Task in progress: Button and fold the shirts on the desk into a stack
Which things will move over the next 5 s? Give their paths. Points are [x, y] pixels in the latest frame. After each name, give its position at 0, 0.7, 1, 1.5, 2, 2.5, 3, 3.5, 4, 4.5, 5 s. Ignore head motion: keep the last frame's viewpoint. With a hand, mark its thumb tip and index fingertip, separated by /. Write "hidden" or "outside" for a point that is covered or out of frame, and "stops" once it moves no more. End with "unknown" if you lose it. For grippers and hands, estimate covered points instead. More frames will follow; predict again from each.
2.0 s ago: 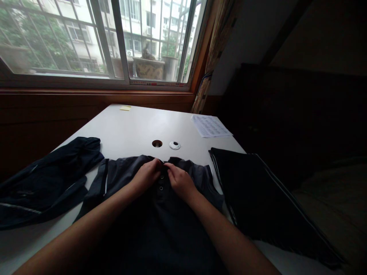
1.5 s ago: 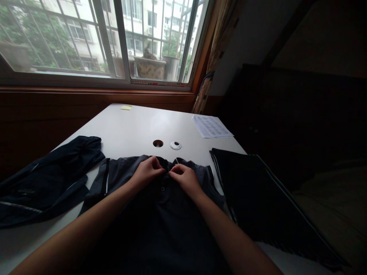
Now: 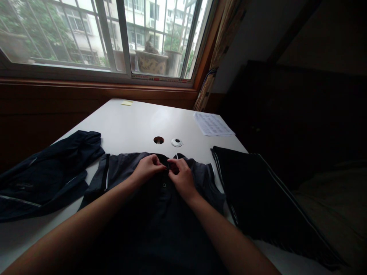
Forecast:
dark navy polo shirt with white trim: [162, 222] [161, 222] [161, 223] [161, 222] [161, 222] [161, 224] [160, 225] [155, 228] [157, 230] [155, 230] [156, 225]
left hand: [165, 167]/[159, 166] [165, 166]/[159, 166] [166, 166]/[158, 166] [166, 166]/[161, 165] [167, 165]/[158, 165] [166, 167]/[158, 165] [151, 152]/[150, 153] [147, 163]/[146, 165] [138, 184]/[142, 186] [143, 182]/[146, 169] [153, 166]/[154, 152]
right hand: [172, 171]/[167, 161] [170, 168]/[169, 159] [169, 168]/[169, 160] [169, 169]/[168, 160] [169, 168]/[171, 167] [170, 168]/[174, 164] [188, 158]/[185, 157] [194, 171]/[192, 168] [205, 191]/[206, 190] [187, 185]/[185, 184] [192, 152]/[189, 150]

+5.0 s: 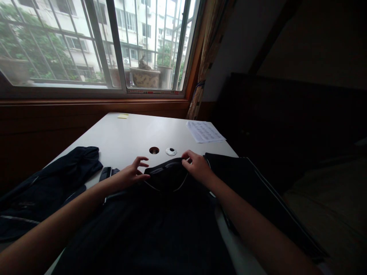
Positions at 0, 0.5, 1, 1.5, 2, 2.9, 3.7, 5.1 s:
left hand: [149, 176]/[149, 163] [149, 158]/[148, 152] [132, 177]/[136, 163] [107, 171]/[108, 168] [129, 168]/[129, 167] [142, 163]/[140, 161] [147, 163]/[146, 163] [140, 160]/[138, 159]
right hand: [184, 161]/[181, 159] [172, 161]/[172, 152] [175, 170]/[174, 156] [190, 172]/[192, 169] [194, 170]/[195, 168] [204, 163]/[204, 163] [210, 182]/[207, 175] [173, 170]/[175, 166]

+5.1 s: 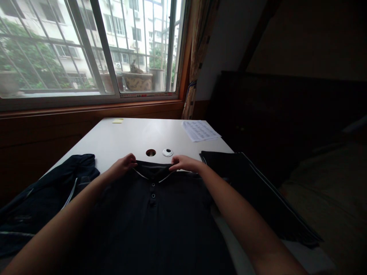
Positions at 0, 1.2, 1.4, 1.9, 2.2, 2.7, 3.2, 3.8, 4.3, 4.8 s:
left hand: [137, 164]/[135, 162] [177, 169]/[178, 163] [176, 169]/[174, 166] [172, 163]/[172, 160] [186, 179]/[189, 176] [188, 183]/[189, 167] [186, 179]/[188, 165] [179, 172]/[181, 156] [178, 168]/[179, 158] [182, 160]/[182, 154]
right hand: [170, 171]/[172, 167] [198, 162]/[198, 161] [202, 174]/[201, 168] [207, 163]/[207, 156] [206, 162]/[208, 157] [202, 181]/[201, 164] [205, 178]/[200, 170] [169, 210]/[162, 204] [197, 214]/[193, 206] [207, 209]/[201, 205]

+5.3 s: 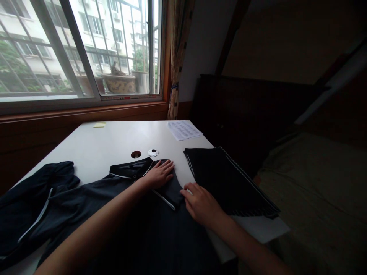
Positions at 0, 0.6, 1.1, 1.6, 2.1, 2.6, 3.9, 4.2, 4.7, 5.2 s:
dark navy polo shirt with white trim: [139, 234] [138, 241] [133, 240] [128, 238] [126, 238] [121, 242] [128, 240] stops
left hand: [172, 176]/[176, 167] [157, 170]/[162, 164] unknown
right hand: [186, 201]/[179, 194] [176, 213]/[171, 193] [125, 187]/[123, 186] [82, 194]/[85, 184] [68, 190]/[73, 188] [94, 181]/[88, 183] [76, 189]/[78, 180] [90, 179]/[87, 179] [86, 178]/[84, 177] [86, 181]/[86, 181]

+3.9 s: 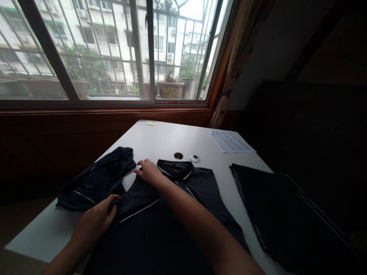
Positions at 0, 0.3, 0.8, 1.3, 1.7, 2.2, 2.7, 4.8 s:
dark navy polo shirt with white trim: [167, 235] [168, 235] [168, 235] [168, 235] [168, 235] [168, 234] [168, 234] [180, 206]
left hand: [116, 206]/[120, 201] [113, 207]/[118, 201] [112, 210]/[115, 202] [120, 204]/[120, 205] [126, 200]/[123, 204] [136, 178]/[141, 167] [143, 167]/[142, 160] [149, 145]/[149, 143]
right hand: [136, 171]/[137, 165] [144, 166]/[142, 165] [143, 165]/[141, 163] [142, 167]/[142, 167] [146, 173]/[143, 168] [152, 165]/[149, 164] [150, 164]/[146, 160] [246, 227]/[233, 196]

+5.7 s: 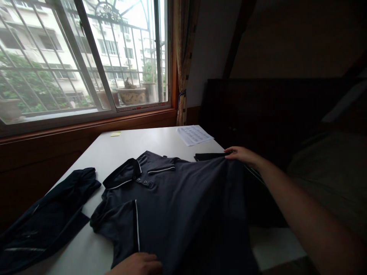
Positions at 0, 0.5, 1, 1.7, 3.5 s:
dark navy polo shirt with white trim: [179, 212] [180, 210] [174, 205] [176, 202] [165, 238]
right hand: [224, 158]/[223, 153] [229, 169]/[229, 169] [218, 159]/[220, 160] [222, 156]/[224, 157] outside

